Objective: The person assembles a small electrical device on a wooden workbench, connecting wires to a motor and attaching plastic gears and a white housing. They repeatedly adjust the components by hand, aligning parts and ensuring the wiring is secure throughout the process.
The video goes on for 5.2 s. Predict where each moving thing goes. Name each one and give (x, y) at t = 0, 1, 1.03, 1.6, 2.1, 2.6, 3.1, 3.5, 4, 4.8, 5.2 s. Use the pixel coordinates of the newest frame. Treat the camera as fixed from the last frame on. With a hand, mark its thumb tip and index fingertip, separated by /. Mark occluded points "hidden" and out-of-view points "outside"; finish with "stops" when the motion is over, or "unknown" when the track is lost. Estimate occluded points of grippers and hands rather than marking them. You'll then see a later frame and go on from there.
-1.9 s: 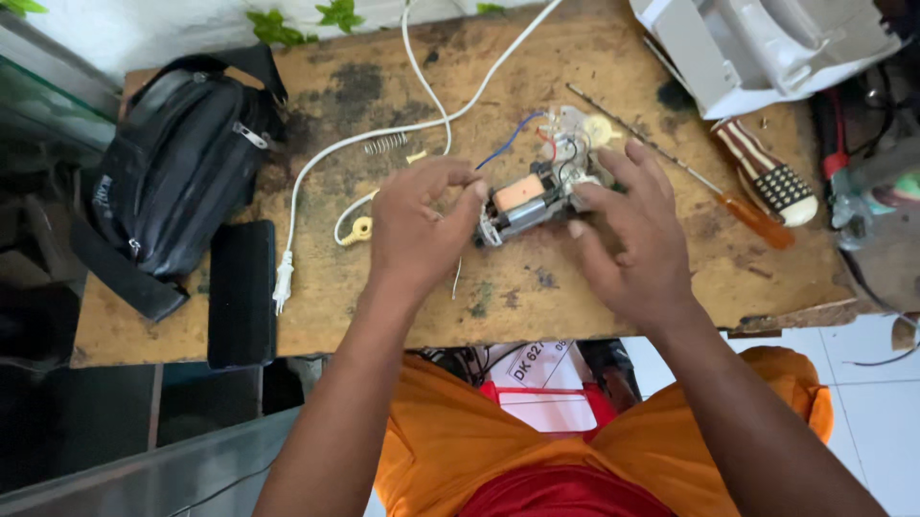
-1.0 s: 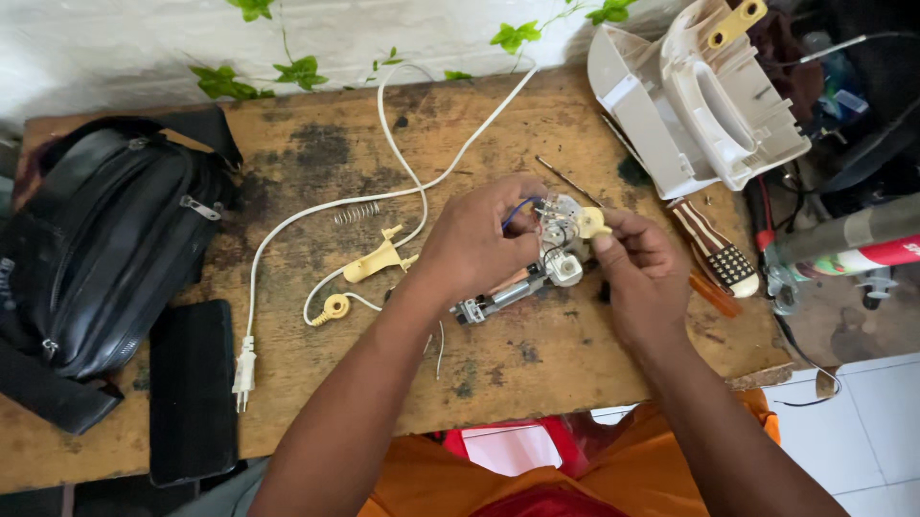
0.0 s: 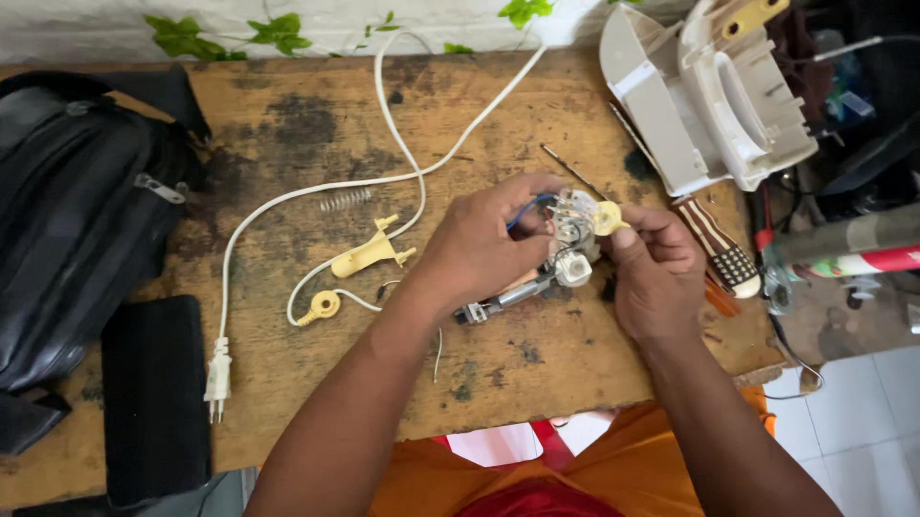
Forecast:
small electric motor assembly with gears and wired switch: (543, 267) (544, 270) (544, 270) (542, 276) (537, 273) (544, 262) (546, 260) (540, 254) (524, 253) stops
left hand: (545, 247)/(562, 188) (550, 239)/(560, 205) (551, 242)/(560, 206) (565, 260)/(561, 222) (553, 254)/(556, 197) (536, 270)/(541, 220) (529, 308)/(556, 240) (518, 275)/(529, 231) (516, 237)/(534, 223) (506, 219)/(513, 220) (492, 205)/(491, 185)
right hand: (619, 228)/(623, 211) (599, 244)/(609, 227) (599, 243)/(609, 227) (602, 261)/(618, 243) (613, 235)/(630, 205) (609, 220)/(612, 188) (593, 249)/(600, 251) (603, 234)/(598, 224) (595, 248)/(599, 223) (586, 260)/(592, 244) (591, 255)/(588, 236)

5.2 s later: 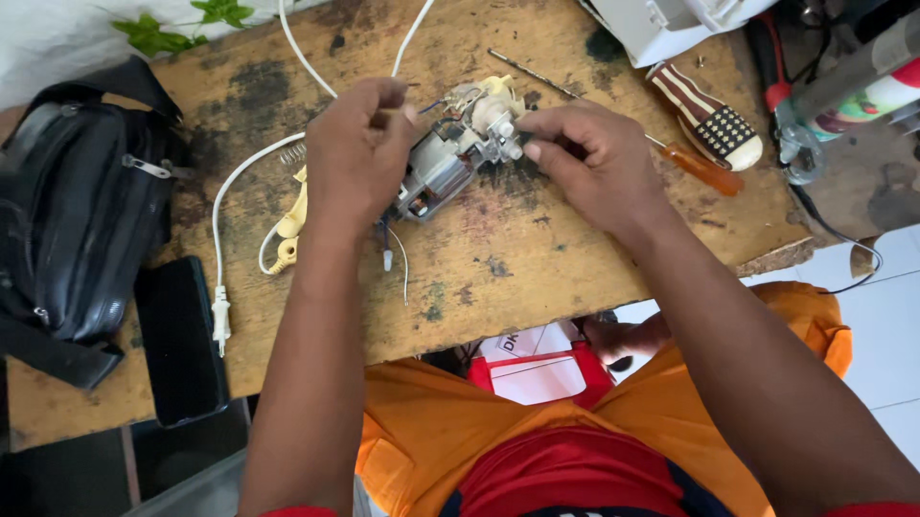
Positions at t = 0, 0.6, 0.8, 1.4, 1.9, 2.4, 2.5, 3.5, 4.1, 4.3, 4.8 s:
small electric motor assembly with gears and wired switch: (457, 155) (489, 135) (490, 128) (493, 129) (489, 126) (483, 124) (484, 124) (482, 125) (488, 127) (488, 136) (471, 142)
left hand: (407, 112)/(408, 94) (499, 145)/(485, 85) (496, 133)/(489, 76) (494, 141)/(498, 77) (493, 140)/(493, 74) (488, 143)/(478, 77) (488, 143)/(477, 77) (485, 143)/(479, 78) (479, 134)/(488, 75) (482, 134)/(493, 78) (471, 114)/(484, 64)
right hand: (529, 147)/(521, 126) (532, 153)/(523, 146) (527, 153)/(522, 146) (527, 154)/(522, 142) (524, 144)/(522, 148) (506, 133)/(517, 149) (504, 133)/(515, 147) (508, 133)/(521, 149) (517, 140)/(518, 143) (527, 133)/(528, 134) (522, 143)/(533, 113)

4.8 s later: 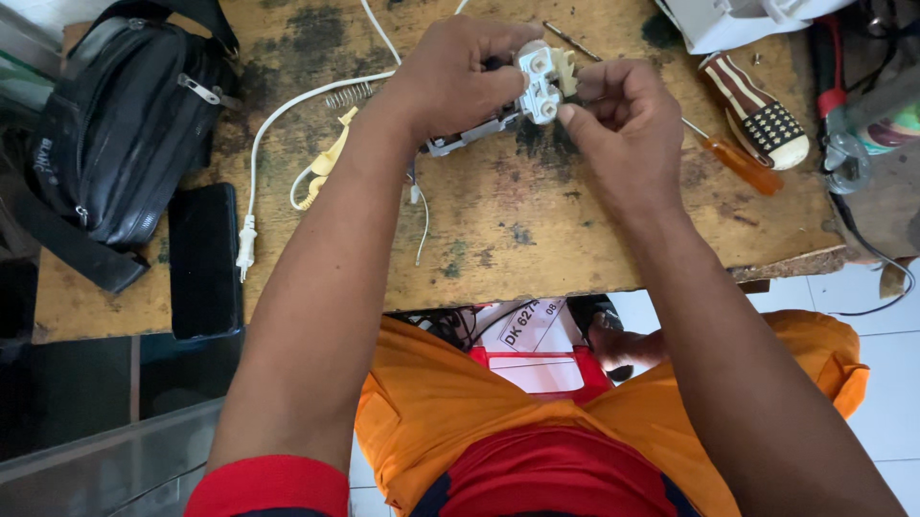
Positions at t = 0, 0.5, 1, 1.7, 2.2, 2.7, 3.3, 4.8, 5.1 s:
left hand: (520, 75)/(539, 27) (516, 74)/(538, 27) (512, 83)/(545, 37) (526, 90)/(550, 78) (525, 112)/(542, 56) (513, 130)/(533, 64) (516, 154)/(530, 71) (494, 158)/(487, 56) (497, 151)/(491, 67)
right hand: (565, 110)/(581, 81) (559, 115)/(577, 103) (546, 122)/(556, 118) (549, 126)/(563, 129) (548, 127)/(557, 134) (545, 113)/(554, 123) (550, 120)/(558, 134) (547, 124)/(559, 126) (550, 130)/(557, 126)

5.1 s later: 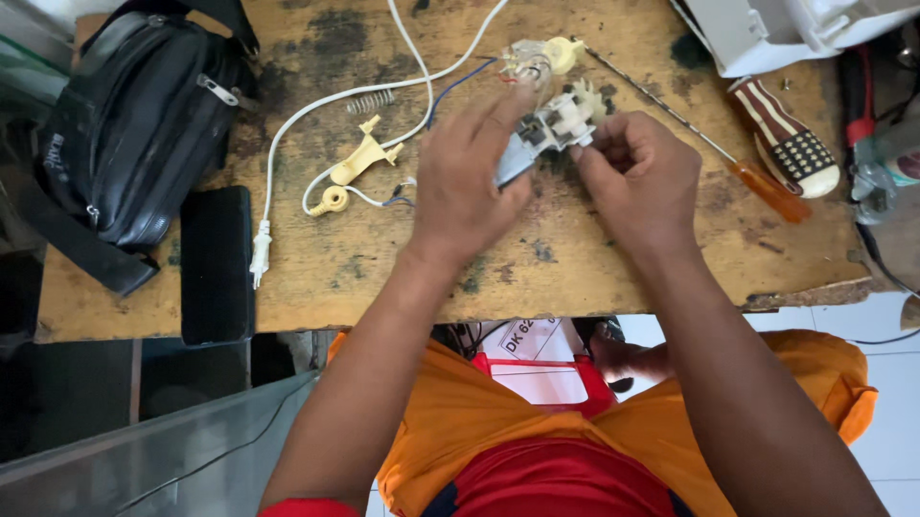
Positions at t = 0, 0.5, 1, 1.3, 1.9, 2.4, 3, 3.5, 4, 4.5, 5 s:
small electric motor assembly with gears and wired switch: (538, 135) (535, 137) (525, 136) (522, 134) (521, 112) (508, 100) (520, 125) (534, 155) (540, 158) stops
left hand: (524, 167)/(526, 84) (512, 174)/(511, 94) (524, 165)/(477, 83) (535, 165)/(471, 75) (525, 155)/(454, 56) (517, 134)/(451, 40) (514, 141)/(501, 76) (520, 154)/(528, 102) (534, 160)/(541, 112) (535, 156)/(555, 113) (534, 156)/(553, 112)
right hand: (580, 149)/(588, 145) (564, 165)/(573, 152) (577, 139)/(596, 125) (580, 137)/(596, 123) (573, 125)/(594, 94) (556, 99)/(574, 74) (571, 123)/(585, 110) (580, 159)/(599, 148) (572, 178)/(579, 145) (569, 177)/(580, 148) (573, 170)/(579, 148)

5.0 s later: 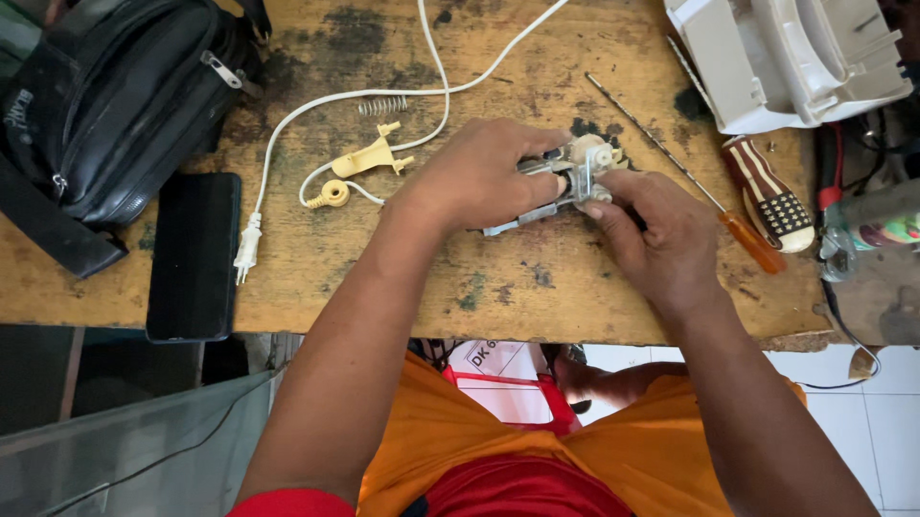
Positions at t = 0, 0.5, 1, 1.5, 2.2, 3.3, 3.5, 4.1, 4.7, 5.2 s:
left hand: (550, 181)/(569, 141) (553, 213)/(578, 159) (560, 211)/(571, 153) (562, 208)/(571, 152) (561, 201)/(568, 147) (554, 174)/(565, 135) (559, 167)/(568, 132) (554, 176)/(565, 136) (541, 163)/(563, 141) (561, 159)/(577, 123)
right hand: (586, 200)/(594, 180) (607, 198)/(607, 190) (600, 189)/(612, 186) (604, 188)/(614, 183) (599, 193)/(609, 175) (615, 191)/(616, 176) (609, 191)/(616, 175) stops

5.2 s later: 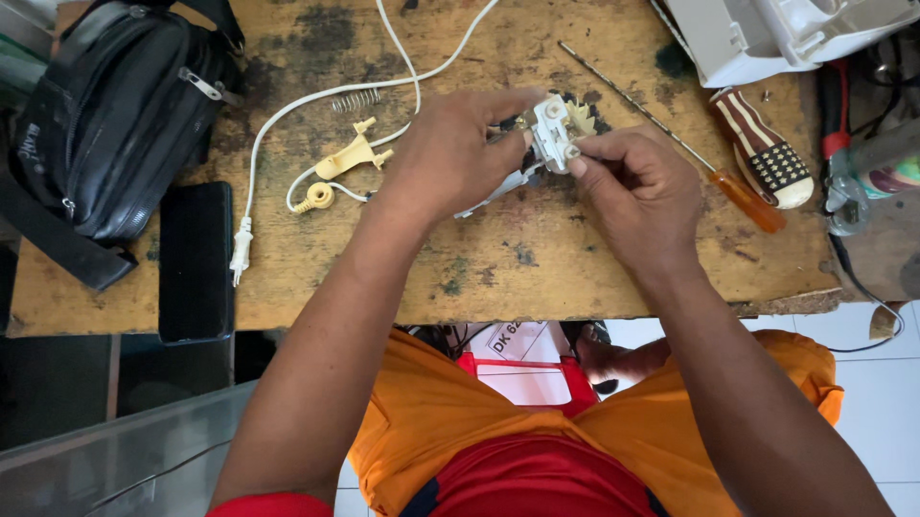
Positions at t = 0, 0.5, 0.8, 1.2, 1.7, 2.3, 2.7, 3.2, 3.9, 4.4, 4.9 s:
left hand: (520, 134)/(539, 95) (550, 101)/(537, 124) (563, 103)/(499, 122) (562, 104)/(505, 124) (562, 117)/(537, 132) (557, 103)/(535, 118) (534, 130)/(539, 107) (517, 196)/(521, 115) (534, 176)/(522, 112) (533, 185)/(522, 112) (506, 193)/(519, 109)
right hand: (575, 160)/(582, 151) (577, 163)/(582, 151) (575, 164)/(579, 153) (575, 165)/(583, 156) (605, 144)/(593, 129) (580, 160)/(589, 128) (577, 158)/(587, 125) (578, 153)/(589, 120) (581, 156)/(586, 118) (567, 168)/(589, 115) (549, 178)/(593, 152)

